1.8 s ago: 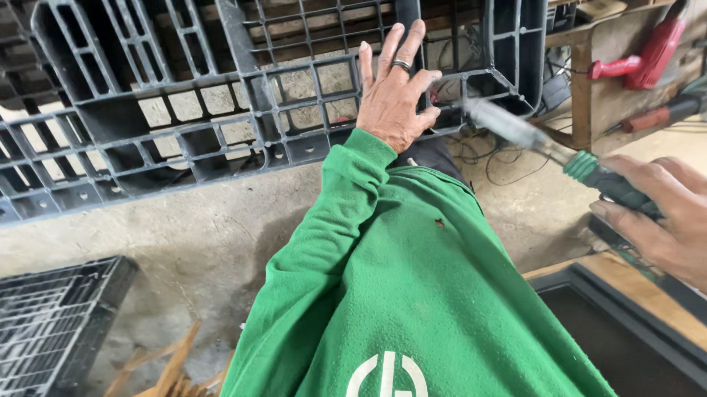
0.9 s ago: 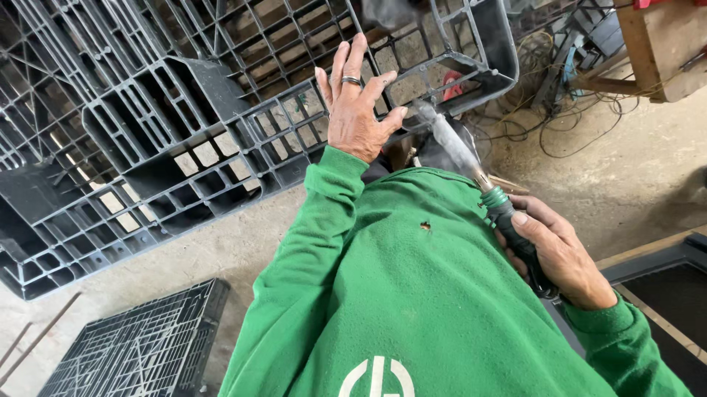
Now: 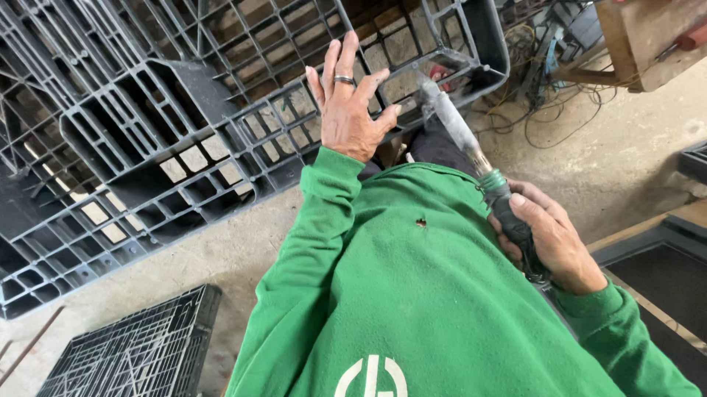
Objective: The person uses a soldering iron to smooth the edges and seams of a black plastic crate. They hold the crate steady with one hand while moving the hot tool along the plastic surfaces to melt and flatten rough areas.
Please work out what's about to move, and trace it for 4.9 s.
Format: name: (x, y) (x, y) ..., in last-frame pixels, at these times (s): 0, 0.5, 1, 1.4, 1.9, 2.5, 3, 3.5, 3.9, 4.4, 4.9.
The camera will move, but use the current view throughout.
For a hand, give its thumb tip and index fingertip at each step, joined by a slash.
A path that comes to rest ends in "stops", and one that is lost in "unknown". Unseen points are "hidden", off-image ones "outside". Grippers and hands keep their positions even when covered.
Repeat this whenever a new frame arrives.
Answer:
green-handled soldering iron: (486, 172) (514, 169) (521, 172) (525, 179) (516, 181) (513, 183) (514, 181) (511, 171) (522, 173) (523, 182) (535, 150)
left hand: (396, 115)/(386, 83) (396, 115)/(385, 86) (416, 144)/(399, 88) (445, 210)/(456, 177) (466, 251)/(470, 237) (442, 312)/(453, 304) (444, 101)/(427, 57) (448, 92)/(441, 83) (441, 98)/(436, 88) (429, 95)/(427, 89) (432, 93)/(429, 90)
right hand: (515, 204)/(493, 193) (541, 202)/(521, 190) (550, 203)/(528, 188) (547, 219)/(530, 201) (532, 228)/(527, 188) (532, 229)/(523, 191) (526, 225)/(524, 187) (523, 216)/(517, 178) (527, 223)/(533, 182) (537, 247)/(540, 192) (569, 217)/(555, 165)

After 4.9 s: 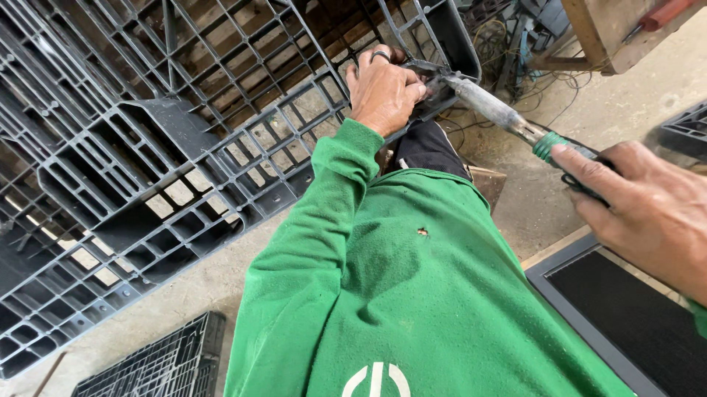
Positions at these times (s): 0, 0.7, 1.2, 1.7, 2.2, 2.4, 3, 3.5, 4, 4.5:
green-handled soldering iron: (535, 138) (544, 120) (512, 168) (507, 167) (517, 160) (508, 172) (520, 161) (515, 130) (519, 97) (520, 93)
left hand: (423, 92)/(420, 89) (425, 91)/(423, 89) (425, 94)/(421, 88) (421, 96)/(418, 92) (383, 91)/(385, 60) (386, 91)/(384, 83) (406, 129)/(391, 77) (387, 143)/(370, 98) (385, 145)/(379, 112) (388, 148)/(382, 115)
right hand: (577, 200)/(556, 150) (595, 179)/(579, 119) (538, 210)/(529, 175) (537, 200)/(522, 170) (537, 214)/(541, 166) (531, 227)/(535, 175) (549, 209)/(556, 160) (558, 159)/(549, 114) (574, 113)/(551, 70) (575, 101)/(549, 67)

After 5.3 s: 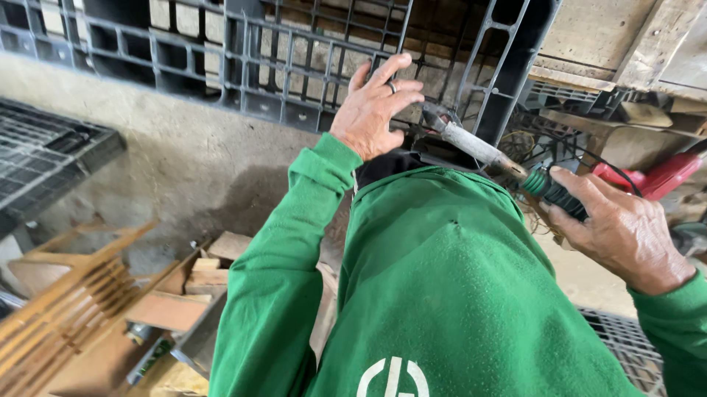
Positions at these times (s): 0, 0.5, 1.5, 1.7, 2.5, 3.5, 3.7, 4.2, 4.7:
green-handled soldering iron: (524, 175) (498, 208) (531, 126) (548, 140) (516, 181) (529, 167) (529, 167) (524, 162) (502, 177)
left hand: (397, 134)/(416, 102) (413, 130)/(439, 83) (408, 103)/(422, 87) (407, 100)/(425, 81) (404, 64)/(403, 58) (407, 59)/(406, 58) (405, 61)/(407, 59) (409, 64)/(412, 62) (420, 74)/(430, 57)
right hand: (554, 211)/(560, 170) (508, 251)/(530, 214) (590, 157)/(569, 114) (598, 174)/(585, 133) (544, 216)/(532, 227) (561, 203)/(549, 209) (557, 201)/(543, 201) (590, 224)/(544, 174) (546, 254)/(511, 197)

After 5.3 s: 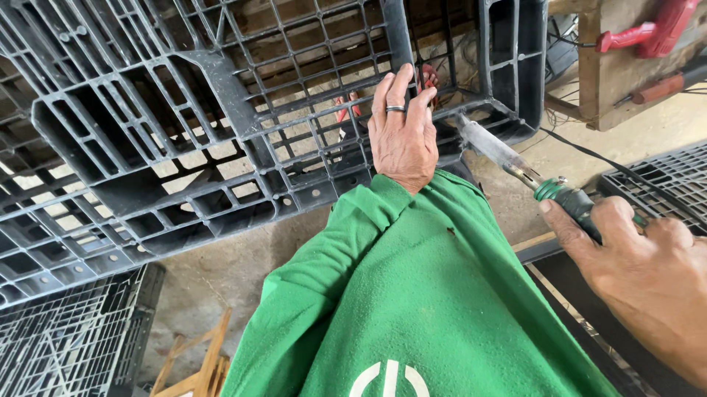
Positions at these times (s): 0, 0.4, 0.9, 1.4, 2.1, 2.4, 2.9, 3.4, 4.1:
green-handled soldering iron: (536, 184) (594, 185) (558, 175) (564, 142) (577, 124) (566, 131) (569, 123) (569, 122) (588, 105)
left hand: (428, 114)/(432, 93) (429, 108)/(432, 86) (419, 98)/(425, 82) (420, 100)/(425, 84) (408, 97)/(413, 87) (399, 97)/(403, 89) (399, 90)/(401, 84) (398, 87)/(399, 79) (392, 85)/(393, 77)
right hand: (610, 247)/(550, 203) (623, 244)/(635, 190) (604, 208)/(600, 215) (606, 167)/(611, 172) (623, 142)/(624, 152) (615, 145)/(614, 154) (622, 138)/(622, 149) (620, 135)/(616, 145) (664, 128)/(629, 95)

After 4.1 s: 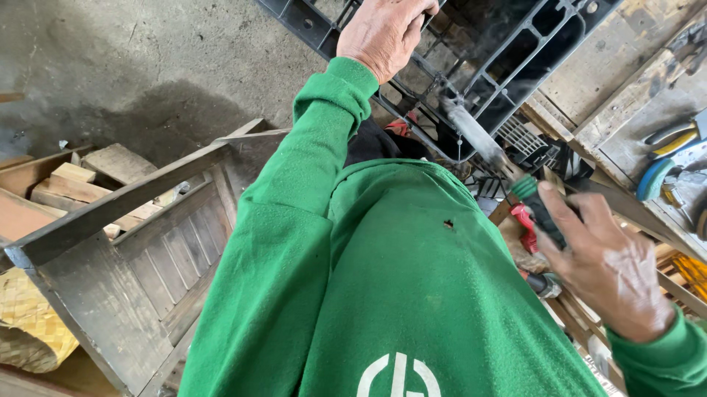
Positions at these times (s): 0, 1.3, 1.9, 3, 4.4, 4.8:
green-handled soldering iron: (516, 175) (523, 143) (507, 156) (462, 195) (499, 168) (485, 178)
right hand: (538, 236)/(545, 188) (567, 205)/(544, 164) (532, 230)/(532, 167) (451, 265)/(474, 221) (497, 233)/(525, 183) (483, 243)/(507, 196)

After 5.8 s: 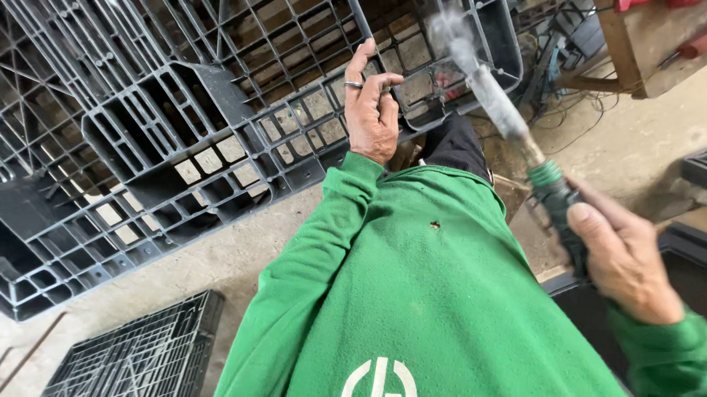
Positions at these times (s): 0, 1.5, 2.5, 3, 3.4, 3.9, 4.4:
green-handled soldering iron: (536, 160) (502, 184) (505, 177) (503, 143) (522, 147) (490, 170) (505, 147)
right hand: (569, 210)/(562, 174) (519, 245)/(526, 199) (548, 250)/(530, 202) (562, 207)/(533, 160) (572, 208)/(558, 166) (524, 215)/(512, 186) (537, 191)/(526, 162)

